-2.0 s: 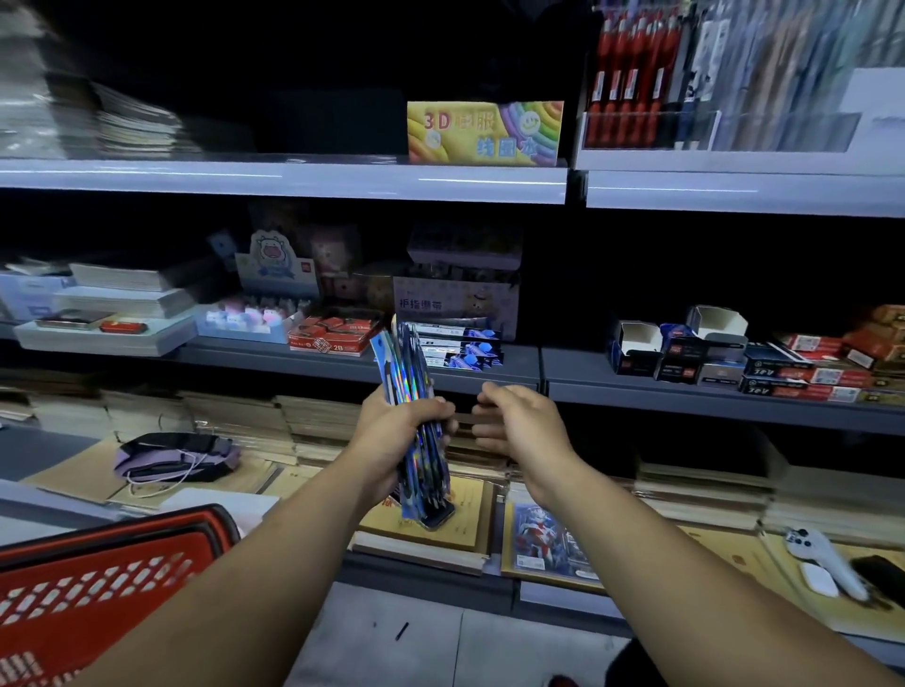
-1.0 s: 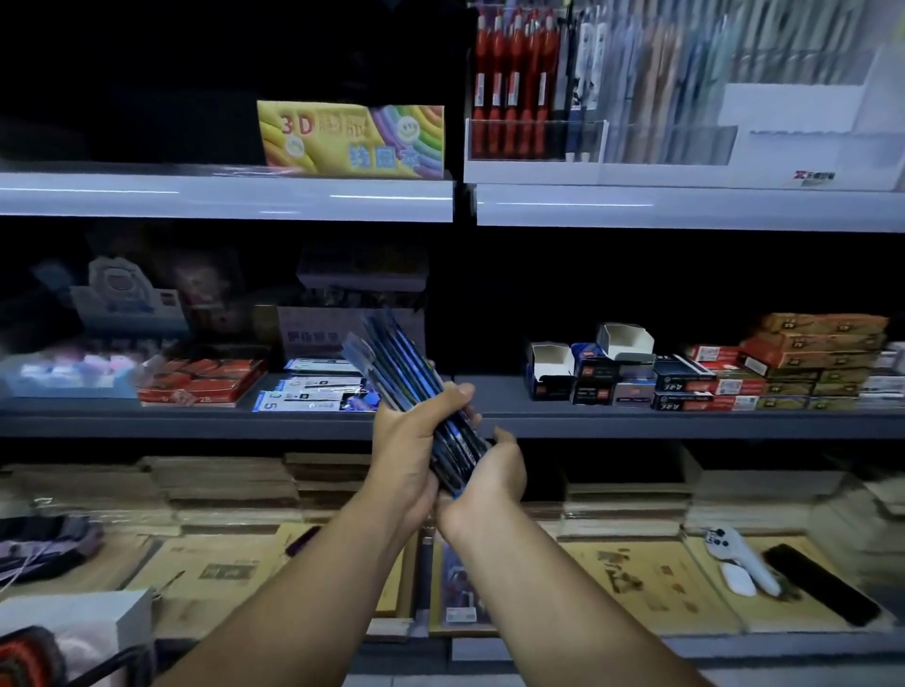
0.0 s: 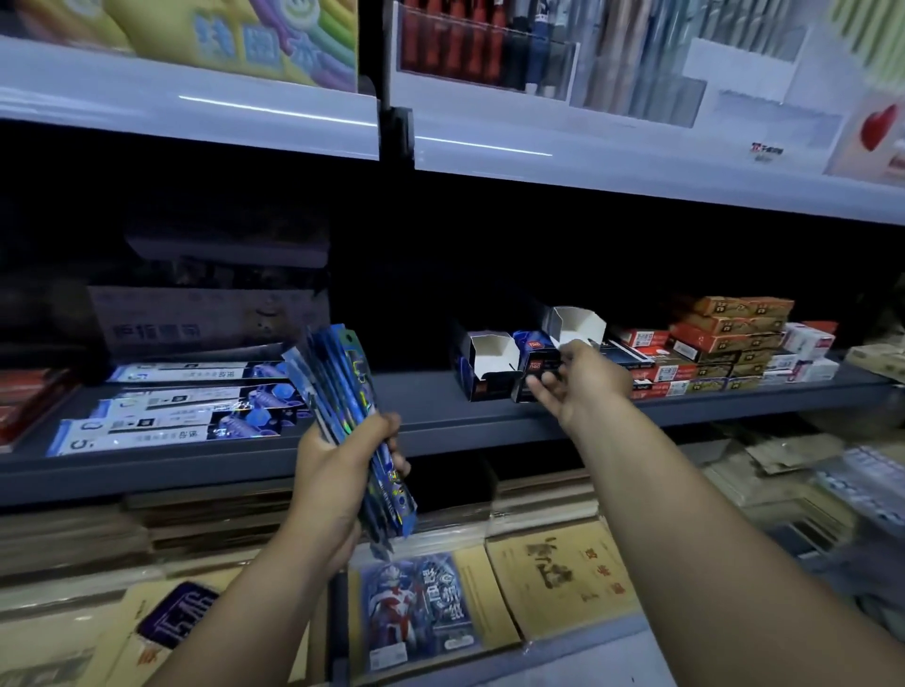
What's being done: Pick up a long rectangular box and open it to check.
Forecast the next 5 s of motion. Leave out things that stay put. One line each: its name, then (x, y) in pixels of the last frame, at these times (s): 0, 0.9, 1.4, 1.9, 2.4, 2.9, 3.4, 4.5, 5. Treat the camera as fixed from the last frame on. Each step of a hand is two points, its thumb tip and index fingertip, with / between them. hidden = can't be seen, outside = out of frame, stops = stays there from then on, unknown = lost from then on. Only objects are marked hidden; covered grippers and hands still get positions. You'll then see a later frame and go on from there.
bundle of blue holographic pen refill packets: (353, 428) (315, 525) (309, 568) (326, 591) (324, 573) (333, 607) (304, 558) (270, 537) (281, 543)
long blue-black box with open white flap: (570, 327) (404, 588) (396, 656) outside (390, 686) outside (379, 626) (368, 570) (368, 563)
holographic pen refill packet: hidden hidden hidden (364, 545) (366, 535) (432, 485) (475, 442) hidden hidden
left hand: (400, 421)/(381, 431) (400, 557)/(363, 531) (382, 604)/(362, 584) (393, 645)/(376, 616) (388, 623)/(373, 583) (397, 654)/(386, 625) (369, 581)/(335, 557) (342, 564)/(312, 530) (349, 571)/(331, 517)
right hand: (562, 350)/(556, 357) (443, 433)/(438, 423) (385, 480)/(382, 450) (379, 509)/(406, 462) (377, 496)/(416, 454) (465, 403)/(477, 402) (534, 398)/(550, 402) (357, 558)/(362, 506) (363, 517)/(391, 447)

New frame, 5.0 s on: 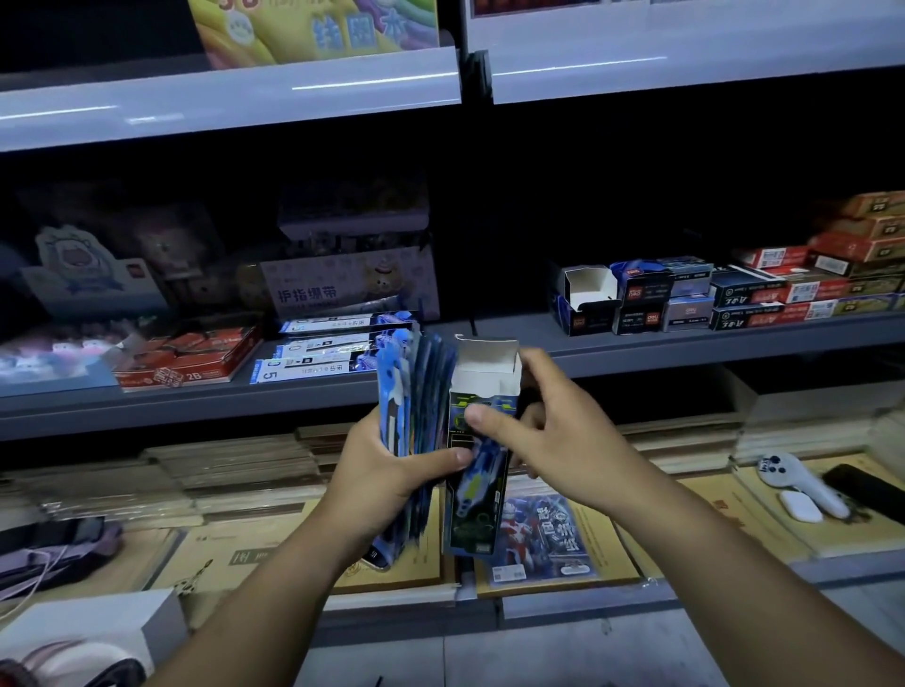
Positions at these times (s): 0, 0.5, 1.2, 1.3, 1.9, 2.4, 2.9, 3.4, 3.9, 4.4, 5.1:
bundle of blue holographic pen refill packets: (410, 436) (441, 436) (443, 436) (439, 437) (399, 421) (404, 416) (423, 423) (437, 439) (428, 436) (418, 430) (395, 422)
long blue-black box with open white flap: (479, 453) (484, 472) (481, 460) (481, 459) (438, 446) (448, 443) (461, 454) (479, 465) (469, 464) (451, 463) (438, 449)
holographic pen refill packet: hidden (478, 408) (506, 369) (505, 367) (572, 352) (552, 360) (497, 424) hidden hidden hidden hidden
holographic pen refill packet: hidden hidden hidden hidden hidden hidden hidden hidden (487, 393) (539, 359) (570, 350)
left hand: (464, 460)/(447, 420) (479, 473)/(455, 415) (464, 476)/(438, 438) (461, 475)/(437, 436) (429, 454)/(404, 412) (434, 458)/(410, 409) (451, 466)/(427, 414) (470, 480)/(439, 438) (451, 477)/(429, 432) (441, 469)/(416, 431) (431, 455)/(404, 403)
right hand: (471, 410)/(492, 361) (493, 364)/(498, 382) (568, 322)/(563, 344) (539, 335)/(540, 353) (612, 328)/(608, 339) (588, 329)/(578, 344) (498, 377)/(498, 382) (476, 404)/(490, 404) (539, 353)/(546, 366) (570, 327)/(569, 325) (609, 327)/(607, 328)

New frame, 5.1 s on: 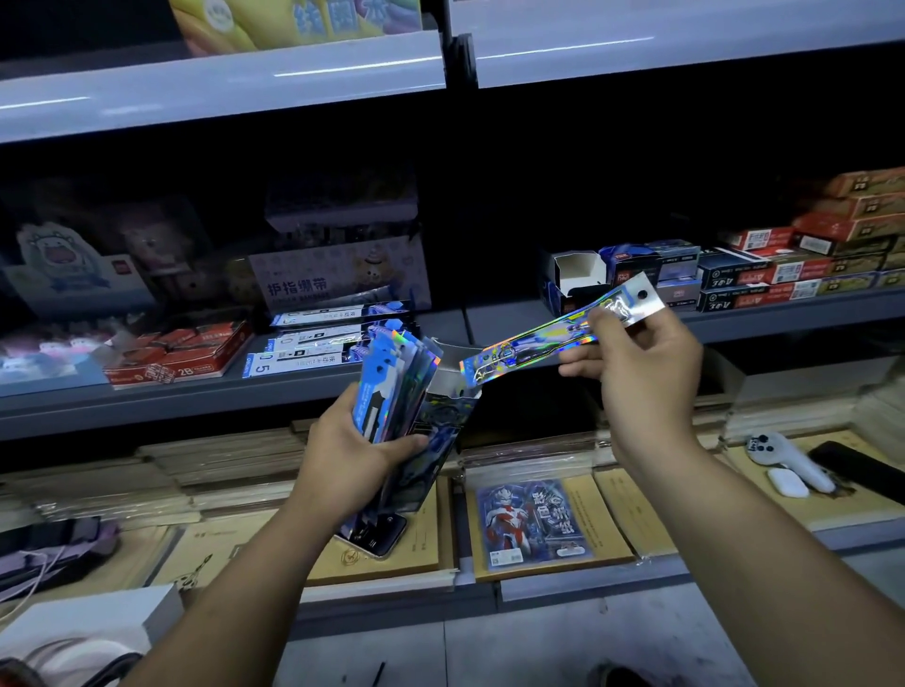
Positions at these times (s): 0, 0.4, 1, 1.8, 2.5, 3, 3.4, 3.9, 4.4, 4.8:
bundle of blue holographic pen refill packets: (389, 411) (403, 409) (424, 425) (418, 422) (396, 411) (403, 412) (421, 415) (428, 424) (436, 436) (440, 437)
long blue-black box with open white flap: (433, 436) (451, 431) (469, 456) (455, 453) (438, 438) (445, 438) (462, 439) (465, 454) (473, 462) (475, 462)
holographic pen refill packet: (560, 334) (501, 379) hidden hidden hidden hidden hidden hidden hidden hidden
holographic pen refill packet: hidden hidden (463, 380) (487, 364) (576, 329) (559, 343) (520, 367) hidden hidden hidden
left hand: (426, 442)/(397, 392) (439, 448)/(413, 392) (450, 470)/(432, 420) (442, 462)/(420, 422) (429, 445)/(403, 398) (434, 444)/(406, 400) (451, 451)/(424, 404) (448, 464)/(426, 422) (457, 474)/(431, 434) (458, 475)/(432, 434)
right hand: (598, 310)/(596, 311) (497, 353)/(517, 346) (471, 383)/(481, 397) (500, 351)/(500, 369) (616, 308)/(616, 328) (596, 324)/(592, 335) (533, 347)/(542, 369) (484, 371)/(481, 380) (476, 407)/(491, 411) (485, 398)/(489, 415)

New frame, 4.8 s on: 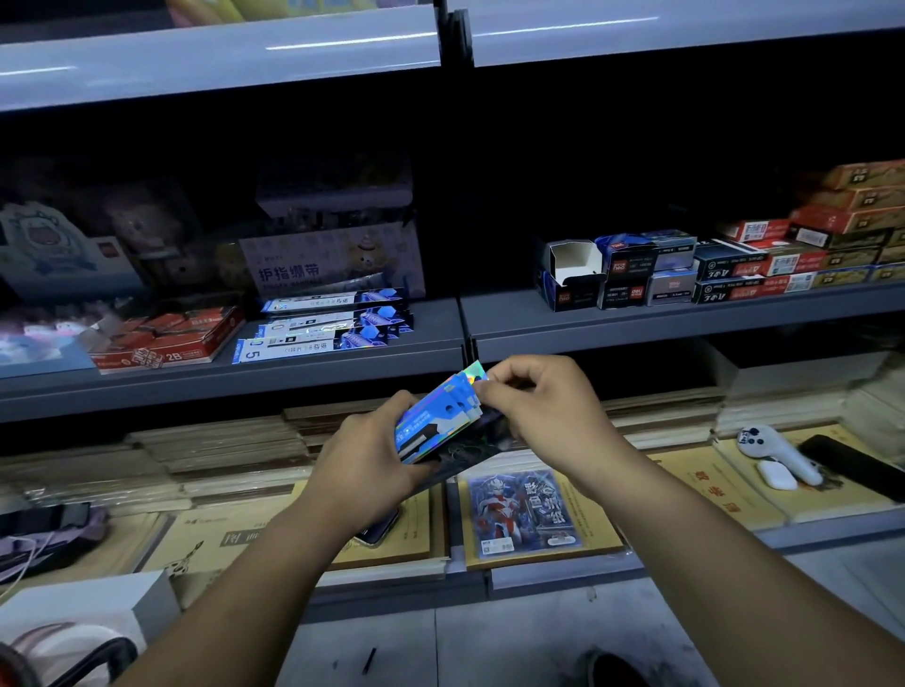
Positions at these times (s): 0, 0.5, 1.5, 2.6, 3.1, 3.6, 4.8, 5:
bundle of blue holographic pen refill packets: (431, 425) (424, 419) (403, 407) (429, 428) (428, 421) (427, 428) (404, 411) (393, 407)
long blue-black box with open white flap: (467, 450) (457, 443) (438, 435) (467, 450) (463, 445) (460, 452) (444, 431) (432, 431)
holographic pen refill packet: (471, 378) (490, 354) (515, 358) hidden hidden hidden hidden hidden
holographic pen refill packet: hidden hidden hidden hidden hidden (473, 390) (522, 323) (547, 328)
left hand: (448, 463)/(424, 422) (440, 457)/(414, 420) (428, 442)/(402, 398) (435, 462)/(421, 416) (436, 460)/(413, 416) (434, 461)/(417, 417) (430, 450)/(405, 406) (411, 446)/(393, 406)
right hand: (477, 386)/(480, 403) (493, 352)/(494, 371) (529, 342)/(527, 358) (486, 386)/(485, 396) (504, 363)/(508, 375) (483, 395)/(496, 400) (574, 317)/(575, 307) (589, 304)/(599, 304)

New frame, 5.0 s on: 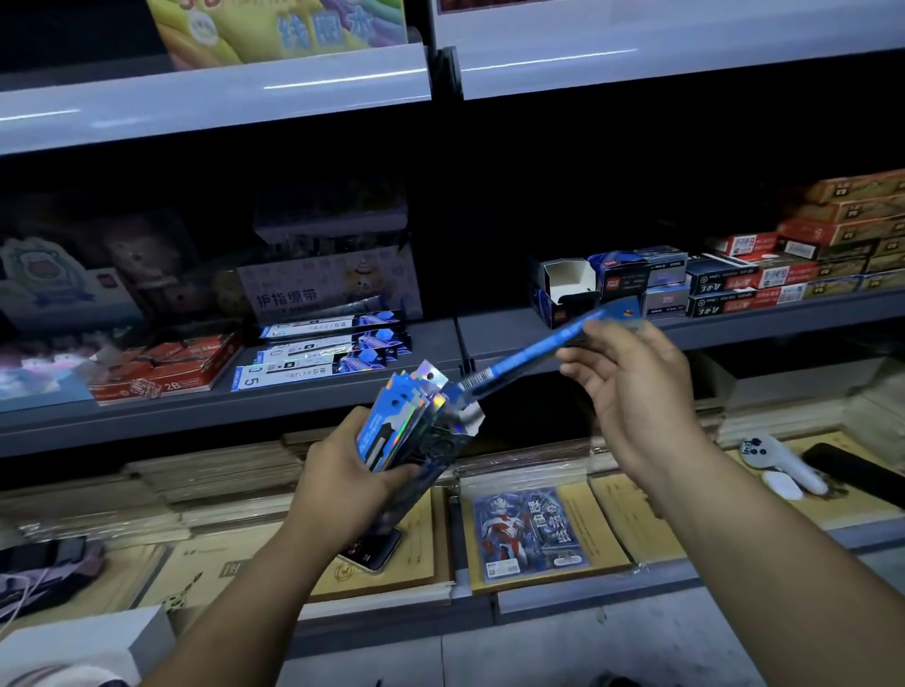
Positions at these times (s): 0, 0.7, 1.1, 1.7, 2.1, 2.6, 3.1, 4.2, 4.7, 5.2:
bundle of blue holographic pen refill packets: (393, 431) (393, 443) (402, 443) (414, 448) (424, 452) (420, 450) (383, 438) (398, 440) (410, 442) (416, 441)
long blue-black box with open white flap: (433, 453) (438, 468) (445, 470) (456, 478) (467, 479) (461, 474) (427, 456) (441, 464) (452, 470) (454, 475)
holographic pen refill packet: (544, 348) (534, 381) (512, 408) hidden hidden hidden hidden hidden hidden hidden
holographic pen refill packet: hidden hidden hidden (459, 401) (470, 404) (487, 385) (545, 351) (476, 401) hidden hidden
left hand: (412, 470)/(394, 430) (426, 484)/(409, 430) (432, 488)/(416, 432) (439, 493)/(423, 438) (443, 496)/(431, 445) (436, 491)/(418, 448) (416, 469)/(397, 425) (431, 476)/(407, 421) (439, 483)/(421, 426) (443, 480)/(427, 424)
right hand: (585, 324)/(594, 324) (551, 348)/(561, 320) (525, 394)/(518, 361) (481, 397)/(483, 398) (485, 402)/(490, 388) (501, 372)/(502, 390) (599, 324)/(594, 332) (491, 389)/(505, 399) (472, 400)/(474, 421) (497, 382)/(495, 399)

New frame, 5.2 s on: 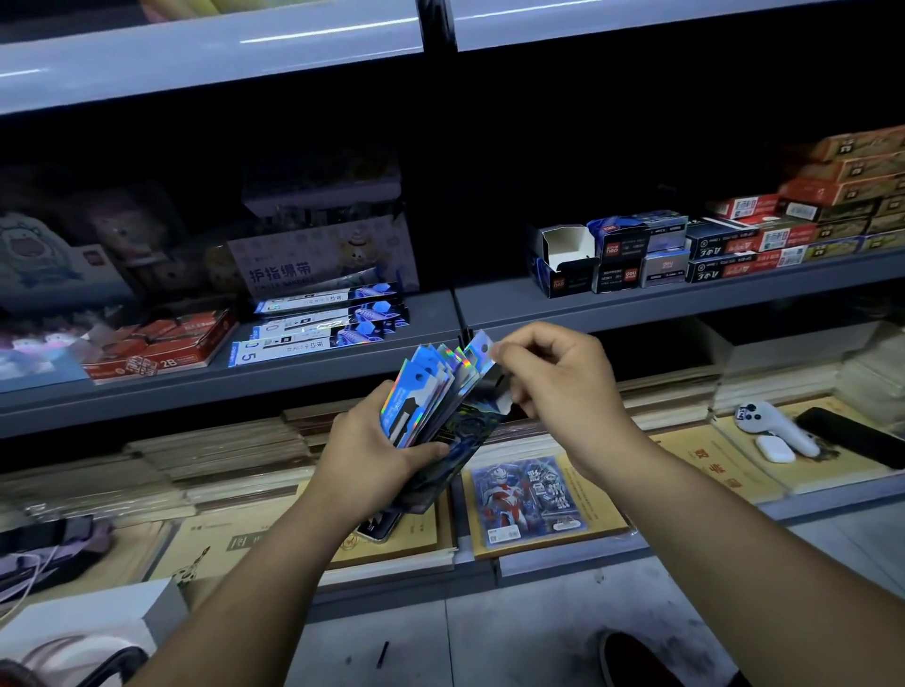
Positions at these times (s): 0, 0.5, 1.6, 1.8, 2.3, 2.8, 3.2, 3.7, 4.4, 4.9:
bundle of blue holographic pen refill packets: (417, 411) (417, 414) (383, 410) (384, 408) (391, 416) (402, 421) (410, 422) (409, 420) (411, 420) (424, 423)
long blue-black box with open white flap: (455, 443) (453, 446) (433, 424) (437, 421) (450, 424) (458, 428) (464, 433) (463, 433) (457, 438) (465, 443)
holographic pen refill packet: (471, 367) (471, 369) (551, 318) (530, 322) (465, 381) (468, 377) (474, 375) (471, 377) hidden hidden
left hand: (445, 448)/(427, 394) (447, 447)/(430, 397) (425, 436)/(402, 398) (428, 436)/(400, 399) (436, 443)/(420, 412) (445, 449)/(432, 409) (466, 452)/(443, 397) (463, 450)/(440, 403) (459, 451)/(437, 404) (455, 460)/(441, 409)
right hand: (497, 349)/(495, 366) (488, 353)/(489, 377) (607, 291)/(608, 292) (575, 295)/(583, 295) (478, 369)/(490, 377) (478, 371)/(483, 389) (484, 366)/(486, 377) (480, 369)/(486, 360) (473, 372)/(469, 380) (446, 404)/(467, 389)

